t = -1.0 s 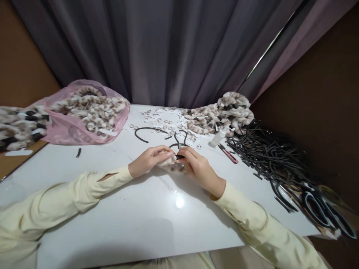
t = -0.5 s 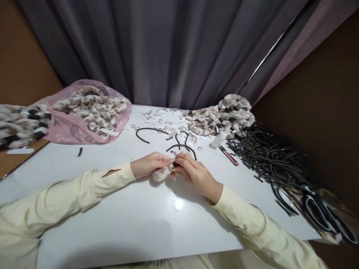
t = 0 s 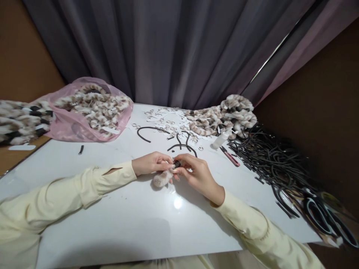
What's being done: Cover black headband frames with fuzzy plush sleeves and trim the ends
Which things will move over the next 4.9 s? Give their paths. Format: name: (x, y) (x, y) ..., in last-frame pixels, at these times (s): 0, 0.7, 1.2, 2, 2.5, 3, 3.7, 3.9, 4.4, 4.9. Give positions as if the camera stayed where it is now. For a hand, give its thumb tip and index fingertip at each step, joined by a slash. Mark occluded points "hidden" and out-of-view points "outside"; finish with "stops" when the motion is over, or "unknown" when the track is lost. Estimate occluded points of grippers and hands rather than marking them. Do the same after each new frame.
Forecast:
spotted plush-covered headband: (166, 176) (167, 178) (166, 178) (167, 179) (169, 177) (173, 172) (173, 171) (173, 172) (171, 171) (172, 169)
left hand: (176, 167)/(174, 171) (179, 161)/(181, 175) (176, 161)/(179, 177) (180, 168)/(176, 172) (178, 170)/(170, 170) (180, 166)/(179, 168) (173, 171)/(183, 174) (180, 176)/(181, 175) (180, 172)/(173, 180) (182, 168)/(176, 175)
right hand: (176, 167)/(174, 163) (178, 172)/(174, 168) (178, 172)/(175, 167) (177, 175)/(176, 170) (180, 171)/(179, 168) (185, 170)/(185, 163) (187, 176)/(182, 171) (185, 177)/(175, 171) (183, 179)/(173, 173) (185, 175)/(178, 166)

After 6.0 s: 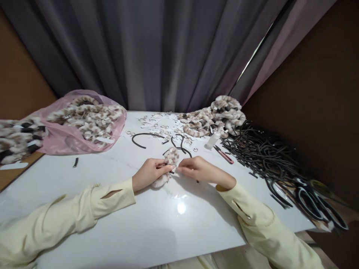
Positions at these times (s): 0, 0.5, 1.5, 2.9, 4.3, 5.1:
spotted plush-covered headband: (168, 165) (168, 167) (174, 150) stops
small white glue bottle: (213, 140) (213, 141) (198, 152) stops
left hand: (174, 167)/(169, 173) (176, 166)/(172, 173) (178, 144)/(174, 153) stops
right hand: (181, 166)/(182, 172) (212, 141)/(215, 138) (192, 150)/(195, 151) stops

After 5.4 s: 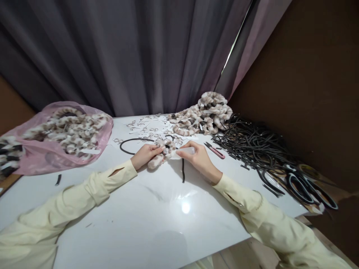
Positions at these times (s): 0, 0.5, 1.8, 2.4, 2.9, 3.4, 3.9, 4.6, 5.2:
spotted plush-covered headband: (163, 152) (163, 151) (163, 152) (163, 152) (163, 153) (163, 153) (163, 153) (160, 152) (164, 164)
small white glue bottle: (183, 152) (184, 152) (183, 153) (184, 153) (186, 152) (202, 135) (202, 136) (197, 137) (197, 137)
pink-handled thread snips: (215, 151) (215, 151) (215, 151) (215, 151) (215, 151) hidden hidden (214, 148) (207, 185)
left hand: (167, 148)/(164, 155) (167, 148)/(164, 156) (167, 148)/(164, 156) (167, 148)/(165, 156) (167, 148)/(165, 156) (167, 148)/(164, 156) (167, 148)/(165, 156) (167, 144)/(167, 152) (169, 157)/(175, 164)
right hand: (178, 150)/(182, 151) (178, 150)/(181, 150) (178, 150)/(181, 151) (179, 150)/(181, 151) (180, 149)/(183, 150) (204, 130)/(201, 133) (198, 137)/(201, 133) (218, 150)/(215, 153) (196, 186)/(196, 183)

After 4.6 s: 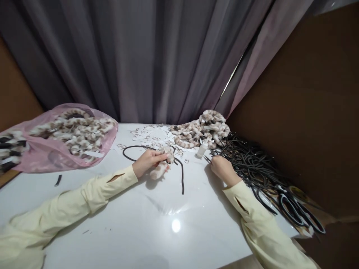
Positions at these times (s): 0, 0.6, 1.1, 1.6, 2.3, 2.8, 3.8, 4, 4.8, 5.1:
spotted plush-covered headband: (163, 162) (167, 174) (171, 179) (171, 180) (171, 181) (169, 177) (169, 176) (168, 176) (162, 168) (163, 170)
pink-handled thread snips: (212, 163) (205, 199) (191, 198) (191, 197) (189, 198) (186, 195) (186, 194) (184, 194) (175, 187) (175, 186)
left hand: (171, 156)/(169, 162) (174, 168)/(177, 175) (175, 173)/(181, 179) (176, 174)/(180, 180) (178, 177)/(181, 184) (178, 175)/(173, 188) (176, 174)/(168, 189) (176, 173)/(170, 188) (170, 166)/(170, 177) (171, 165)/(170, 176)
right hand: (215, 165)/(213, 168) (196, 199)/(195, 196) (184, 200)/(181, 196) (184, 199)/(181, 196) (184, 199)/(180, 193) (184, 199)/(179, 189) (182, 196)/(177, 192) (181, 196)/(176, 190) (173, 186)/(169, 181) (173, 187)/(170, 185)

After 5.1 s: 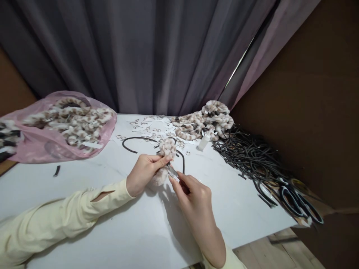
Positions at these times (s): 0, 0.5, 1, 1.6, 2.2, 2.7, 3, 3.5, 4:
pink-handled thread snips: (178, 177) (184, 176) (182, 179) (184, 178) (184, 178) (185, 179) (185, 178) (183, 179) (178, 177)
right hand: (176, 178)/(173, 177) (181, 177)/(179, 187) (179, 179)/(178, 190) (184, 183)/(181, 172) (184, 182)/(181, 173) (185, 182)/(182, 173) (184, 182)/(181, 173) (183, 182)/(177, 175) (176, 178)/(171, 177)

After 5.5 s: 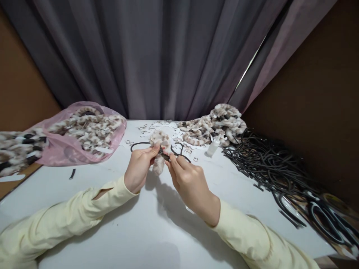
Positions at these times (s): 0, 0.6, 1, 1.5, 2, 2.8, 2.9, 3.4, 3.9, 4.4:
pink-handled thread snips: (169, 159) (170, 157) (179, 155) (178, 155) (179, 155) (177, 158) (177, 158) (177, 158) (174, 159) (174, 157)
right hand: (169, 162)/(167, 156) (165, 161)/(168, 161) (173, 158)/(178, 163) (174, 158)/(179, 162) (176, 158)/(180, 164) (174, 161)/(174, 157) (175, 161)/(173, 155) (174, 161)/(173, 159) (172, 162)/(171, 158) (171, 162)/(173, 161)

